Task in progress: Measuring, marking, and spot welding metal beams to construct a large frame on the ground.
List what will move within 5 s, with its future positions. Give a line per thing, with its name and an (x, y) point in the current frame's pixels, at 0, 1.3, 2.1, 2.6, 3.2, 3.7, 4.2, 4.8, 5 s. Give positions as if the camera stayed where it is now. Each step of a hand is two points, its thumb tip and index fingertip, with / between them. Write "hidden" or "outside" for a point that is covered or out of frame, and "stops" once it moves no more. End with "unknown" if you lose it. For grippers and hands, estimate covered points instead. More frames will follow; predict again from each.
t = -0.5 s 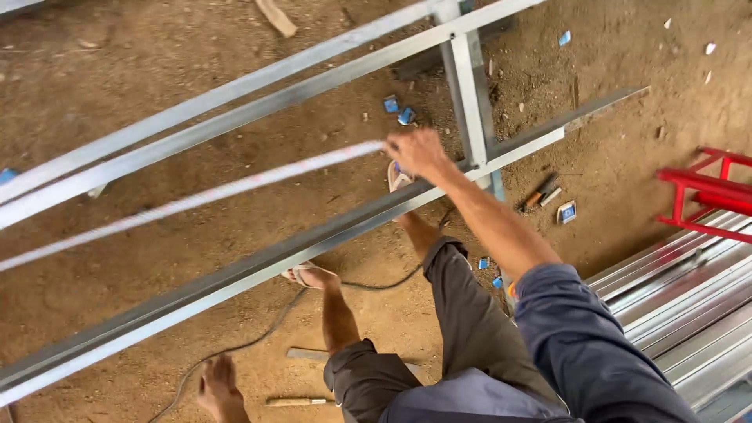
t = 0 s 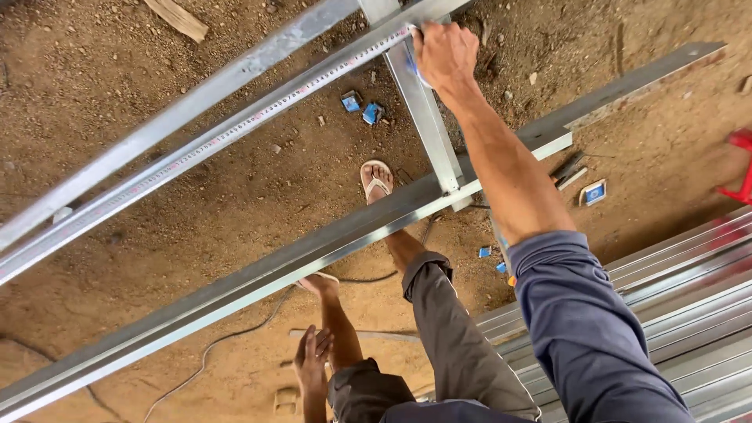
blue tape measure with white blade: (417, 59) (231, 277) (225, 404) (251, 398) (402, 417) (405, 393) stops
left hand: (309, 335)/(314, 327) (122, 346)/(137, 307) outside outside (131, 411)/(131, 403) (144, 396)/(144, 390) (140, 408)/(139, 398) (143, 409)/(143, 399) (147, 404)/(147, 394)

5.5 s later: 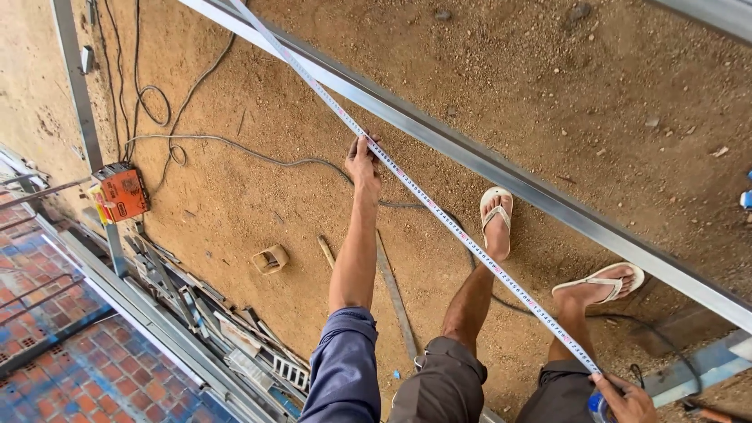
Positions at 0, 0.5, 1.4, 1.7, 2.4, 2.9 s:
blue tape measure with white blade: (600, 401) (600, 399) (744, 347) (747, 338) (728, 331) (725, 326)
left hand: (362, 136)/(365, 132) (363, 133)/(368, 130) (484, 268)/(482, 267) (533, 281)/(527, 277) (632, 271)/(641, 247) (604, 250)/(619, 226)
right hand: (597, 368)/(591, 380) (589, 367)/(590, 369) outside outside outside/(741, 327) outside/(739, 324)

